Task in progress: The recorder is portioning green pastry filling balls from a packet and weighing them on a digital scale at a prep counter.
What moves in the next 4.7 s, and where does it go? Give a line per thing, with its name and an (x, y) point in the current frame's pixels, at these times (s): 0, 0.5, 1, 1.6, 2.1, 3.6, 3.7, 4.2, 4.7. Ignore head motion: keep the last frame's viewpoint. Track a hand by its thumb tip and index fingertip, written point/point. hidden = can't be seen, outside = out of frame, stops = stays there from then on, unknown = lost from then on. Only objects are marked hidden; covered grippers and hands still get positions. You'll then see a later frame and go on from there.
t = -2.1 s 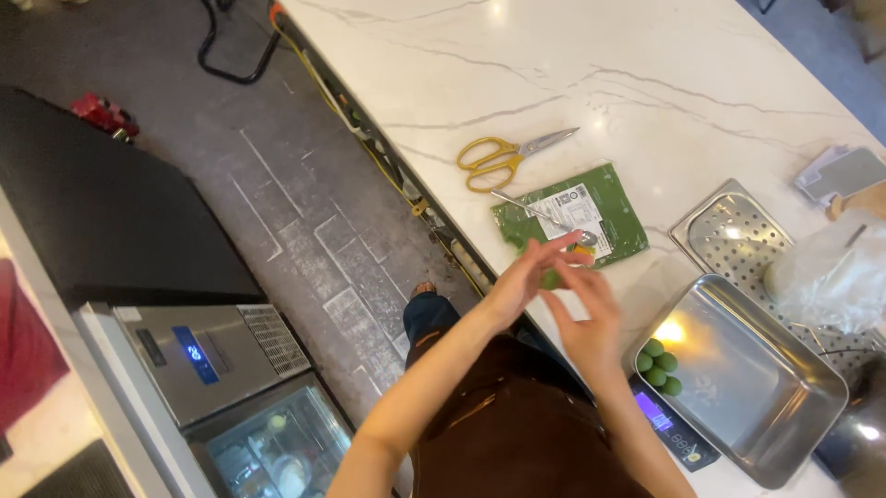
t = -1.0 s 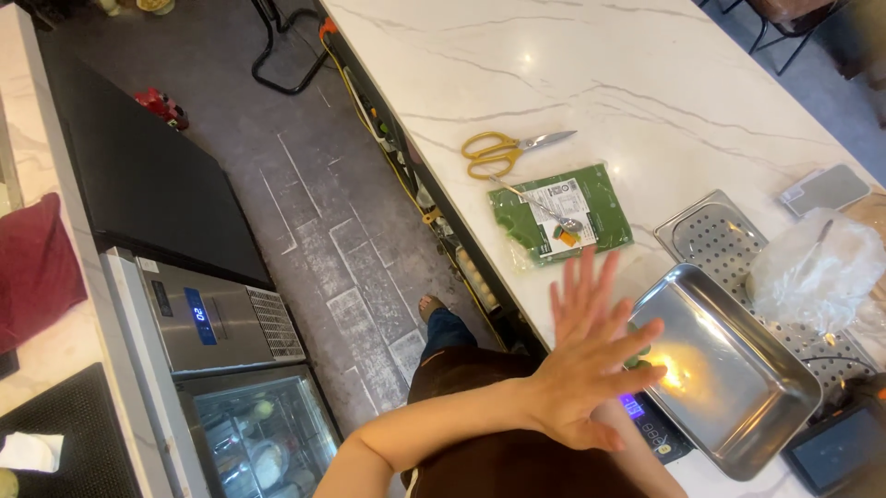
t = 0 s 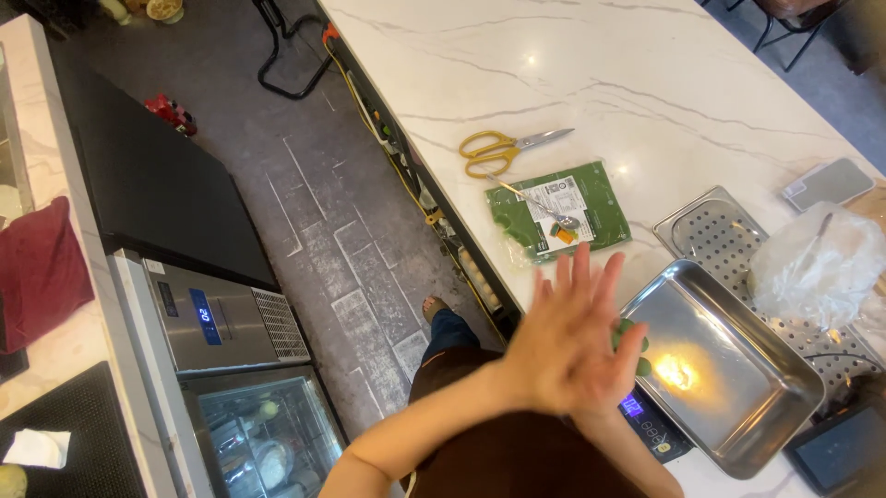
long metal spoon: (534, 203) (534, 203) (534, 203) (534, 203) (534, 203) (534, 203) (535, 181) (511, 185) (468, 191)
green filling ball: hidden hidden hidden hidden (666, 349) (660, 369) stops
left hand: (606, 382)/(604, 297) (618, 428)/(637, 336) (582, 336)/(583, 250) (584, 338)/(605, 268) (578, 320)/(608, 261) (546, 198)/(568, 180) (519, 178)/(535, 166) (512, 196)/(515, 190) (444, 199)/(464, 187)
right hand: (642, 323)/(608, 253) (621, 326)/(583, 263) (633, 338)/(610, 251) (617, 292)/(593, 239) (705, 330)/(680, 323) (639, 429)/(646, 431) (618, 401)/(627, 399) (503, 278)/(512, 250) (492, 252)/(500, 226)

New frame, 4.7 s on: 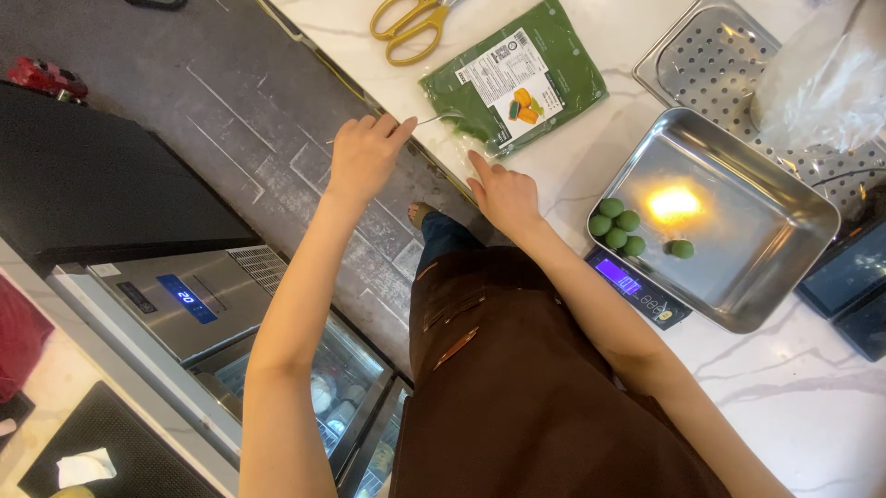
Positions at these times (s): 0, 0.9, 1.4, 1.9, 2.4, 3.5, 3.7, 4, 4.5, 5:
long metal spoon: (419, 123) (444, 121) (445, 156) (491, 148) (504, 102) (548, 110) (548, 110) (513, 100) (467, 105) (439, 126)
left hand: (394, 142)/(412, 120) (417, 133)/(415, 132) (431, 159)/(440, 155) (479, 155)/(488, 149) (490, 105)/(502, 98) (559, 166)/(581, 151) (543, 160)/(564, 144) (496, 102)/(500, 88) (470, 112)/(468, 104) (424, 136)/(432, 123)
right hand: (471, 182)/(471, 149) (461, 179)/(467, 151) (488, 163)/(506, 137) (689, 221)/(716, 202) (680, 271)/(694, 270) (766, 292)/(786, 289) (741, 284)/(762, 277) (686, 270)/(708, 258) (512, 218)/(516, 201) (467, 198)/(470, 174)

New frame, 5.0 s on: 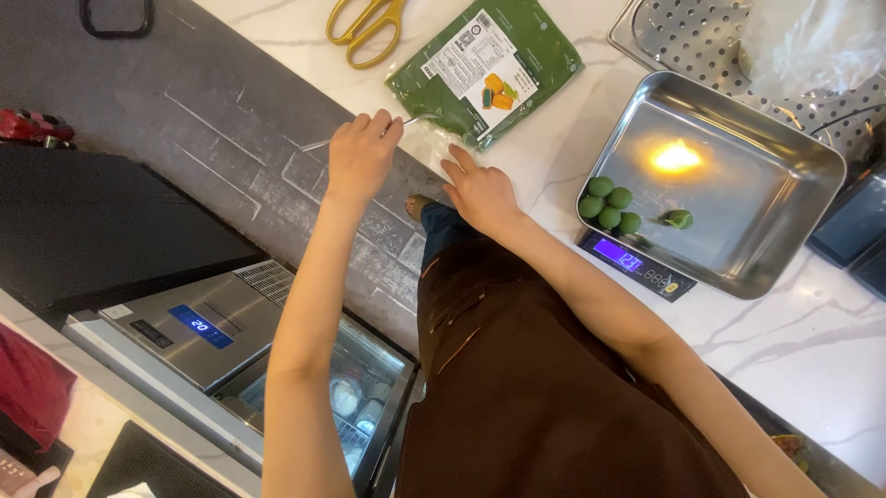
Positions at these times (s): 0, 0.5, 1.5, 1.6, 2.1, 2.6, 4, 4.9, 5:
long metal spoon: (401, 125) (414, 127) (449, 173) (455, 170) (449, 170) (438, 150) (409, 131) (412, 140) (413, 141)
left hand: (391, 137)/(396, 122) (396, 144)/(400, 136) (448, 176)/(444, 176) (454, 177)/(450, 178) (459, 163)/(454, 161) (449, 144)/(443, 143) (402, 140)/(404, 136) (396, 154)/(399, 152) (397, 153)/(401, 152)
right hand: (448, 190)/(446, 165) (448, 189)/(448, 166) (493, 147)/(498, 124) (541, 146)/(545, 127) (685, 233)/(698, 219) (735, 235)/(754, 211) (718, 229)/(729, 214) (437, 148)/(442, 126) (438, 147)/(442, 128)

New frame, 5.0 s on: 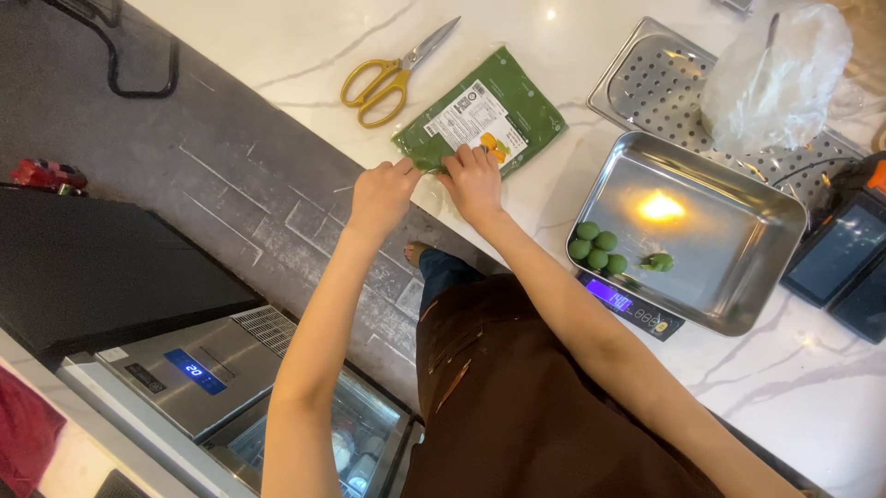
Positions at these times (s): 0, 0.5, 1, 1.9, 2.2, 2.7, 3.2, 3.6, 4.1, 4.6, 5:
long metal spoon: (419, 173) (407, 179) (453, 163) (469, 115) (460, 120) (457, 133) stops
green filling ball: (659, 261) (659, 261) (659, 261) (659, 261) (659, 261) (659, 261) (659, 266) (651, 263) (545, 247) hidden hidden
left hand: (405, 184)/(408, 183) (415, 178)/(411, 179) (459, 165)/(454, 167) (484, 129)/(498, 110) (470, 149)/(483, 129) (475, 165)/(487, 144) (471, 177)/(481, 153) (477, 194)/(488, 169) (540, 211)/(588, 200) (573, 249)/(574, 196) (578, 296)/(566, 212)
right hand: (442, 179)/(446, 162) (449, 173)/(452, 153) (504, 143)/(508, 130) (700, 272)/(700, 260) (690, 271)/(695, 256) (719, 278)/(732, 258) (670, 280)/(687, 251) (650, 275)/(656, 248) (552, 266)/(552, 242) (613, 211)/(593, 170) (588, 235)/(553, 187)

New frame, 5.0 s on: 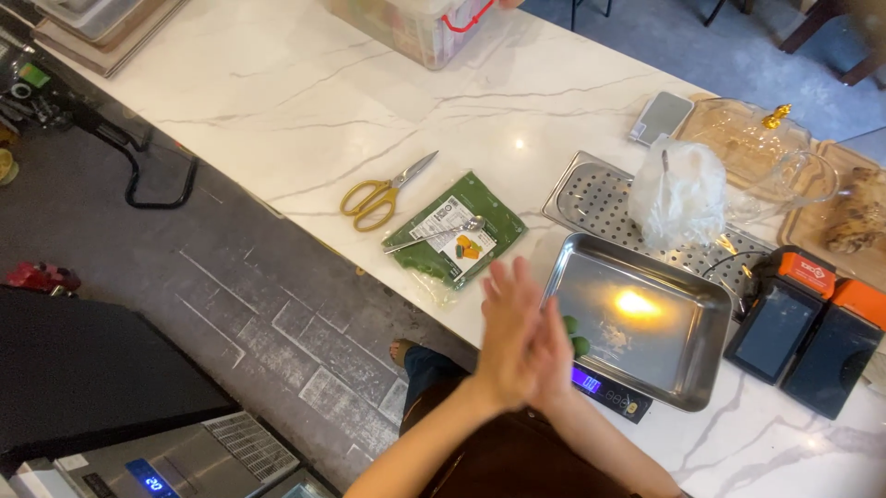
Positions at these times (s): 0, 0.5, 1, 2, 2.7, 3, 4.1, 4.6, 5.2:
green filling ball: hidden hidden hidden hidden (505, 355) hidden hidden (540, 350) (527, 351)
left hand: (540, 351)/(525, 282) (564, 400)/(559, 313) (562, 385)/(551, 296) (588, 398)/(580, 316) (505, 331)/(472, 252) (544, 413)/(525, 316) (562, 421)/(541, 304) (484, 408)/(484, 305) (533, 387)/(499, 261)
right hand: (545, 304)/(515, 269) (554, 328)/(524, 274) (557, 326)/(529, 281) (599, 303)/(544, 258) (570, 339)/(524, 281) (566, 327)/(536, 269) (593, 326)/(554, 259) (653, 315)/(606, 247) (595, 315)/(558, 250)

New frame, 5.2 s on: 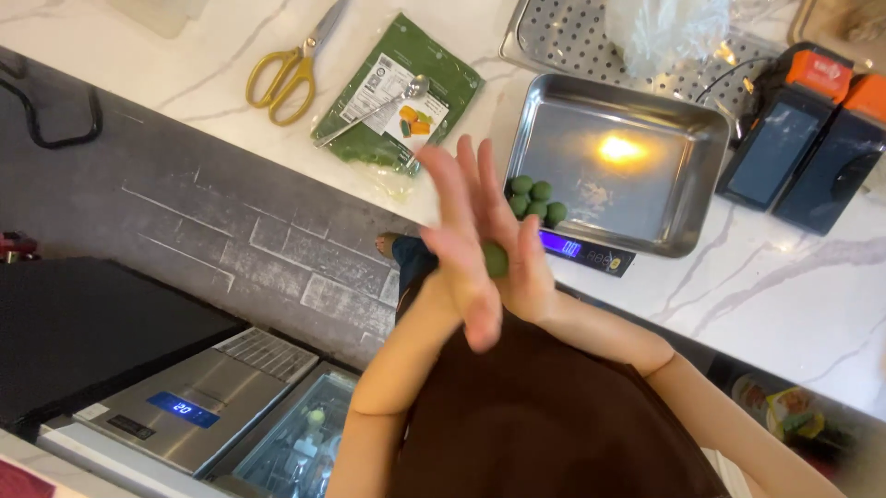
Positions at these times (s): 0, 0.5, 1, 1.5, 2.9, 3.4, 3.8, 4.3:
long metal spoon: (372, 113) (372, 113) (372, 113) (372, 113) (372, 113) (372, 113) (372, 113) (393, 105)
green filling ball: (493, 260) (512, 261) (556, 269) (562, 263) (579, 212) (582, 215) (559, 201) hidden
left hand: (496, 310)/(436, 160) (486, 319)/(442, 225) (541, 350)/(539, 258) (574, 269)/(557, 192) (571, 222)/(578, 167) (531, 183)/(545, 154) (393, 165)/(412, 141) (369, 121)/(367, 104)
right hand: (559, 213)/(510, 128) (600, 234)/(564, 138) (628, 231)/(606, 139) (617, 226)/(572, 141) (607, 193)/(598, 180) (596, 209)/(586, 192) (570, 208)/(564, 187) (576, 199)/(584, 174)

